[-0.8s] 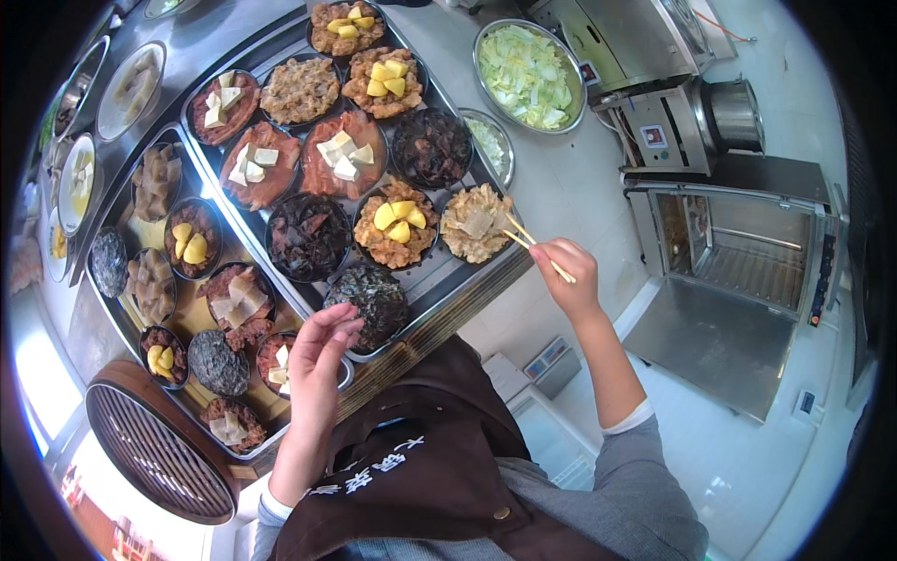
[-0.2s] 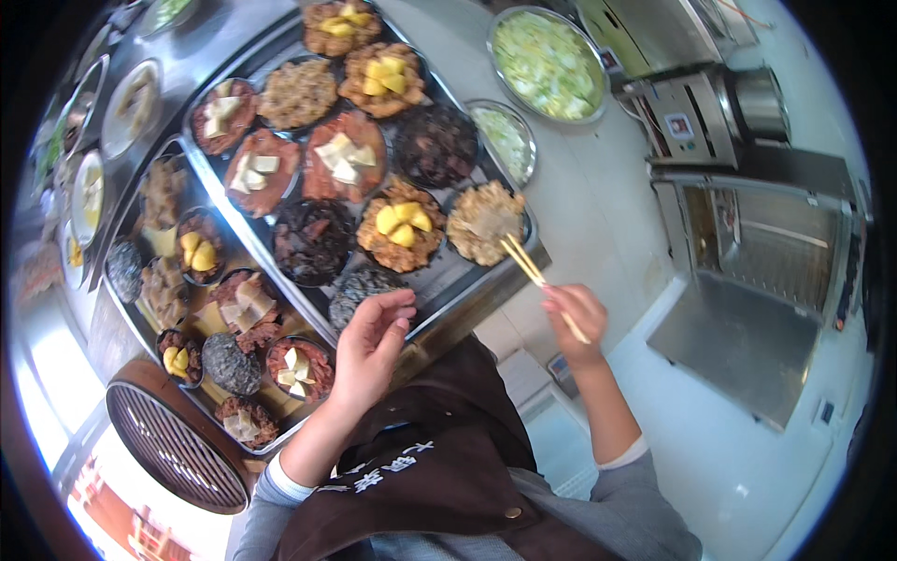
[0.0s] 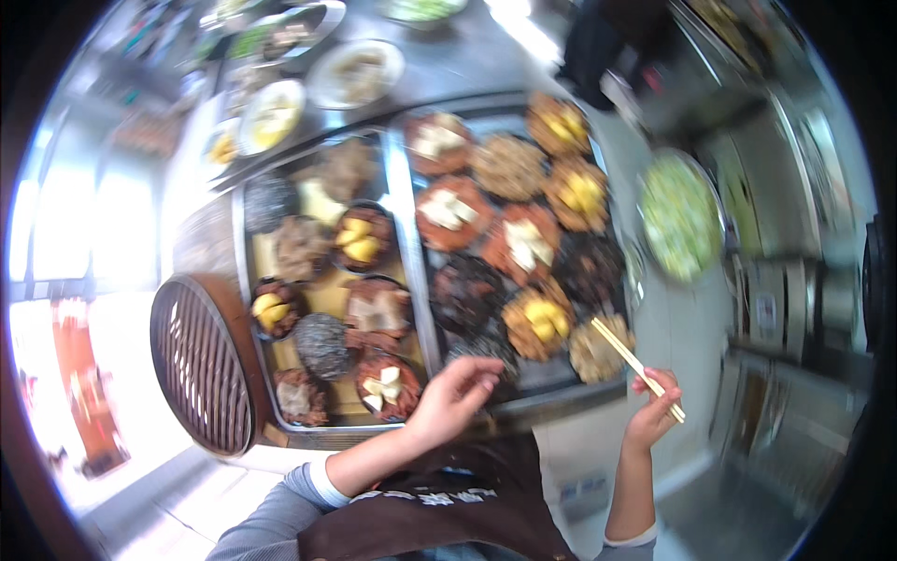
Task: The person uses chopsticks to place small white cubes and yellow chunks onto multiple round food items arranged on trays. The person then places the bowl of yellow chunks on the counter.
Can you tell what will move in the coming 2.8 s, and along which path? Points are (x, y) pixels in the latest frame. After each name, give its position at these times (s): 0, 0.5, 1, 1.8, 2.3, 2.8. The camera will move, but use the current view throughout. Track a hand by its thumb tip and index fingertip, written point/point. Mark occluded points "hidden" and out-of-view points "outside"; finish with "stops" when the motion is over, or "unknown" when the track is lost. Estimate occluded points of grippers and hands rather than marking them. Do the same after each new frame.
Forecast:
pair of wooden chopsticks: (638, 369) (400, 88) (388, 91) (627, 329) (617, 362) (635, 365)
translucent gray-brown jelly slice: hidden (349, 94) (349, 94) (567, 321) (594, 349) (588, 342)
left hand: (490, 383)/(497, 367) (404, 385)/(408, 363) (385, 373)/(387, 351) (407, 385)/(413, 362) (434, 399)/(445, 378) (434, 398)/(443, 379)
right hand: (674, 390)/(646, 371) (398, 79)/(399, 77) (380, 83)/(387, 87) (649, 302)/(635, 319) (621, 346)/(619, 359) (642, 359)/(641, 358)

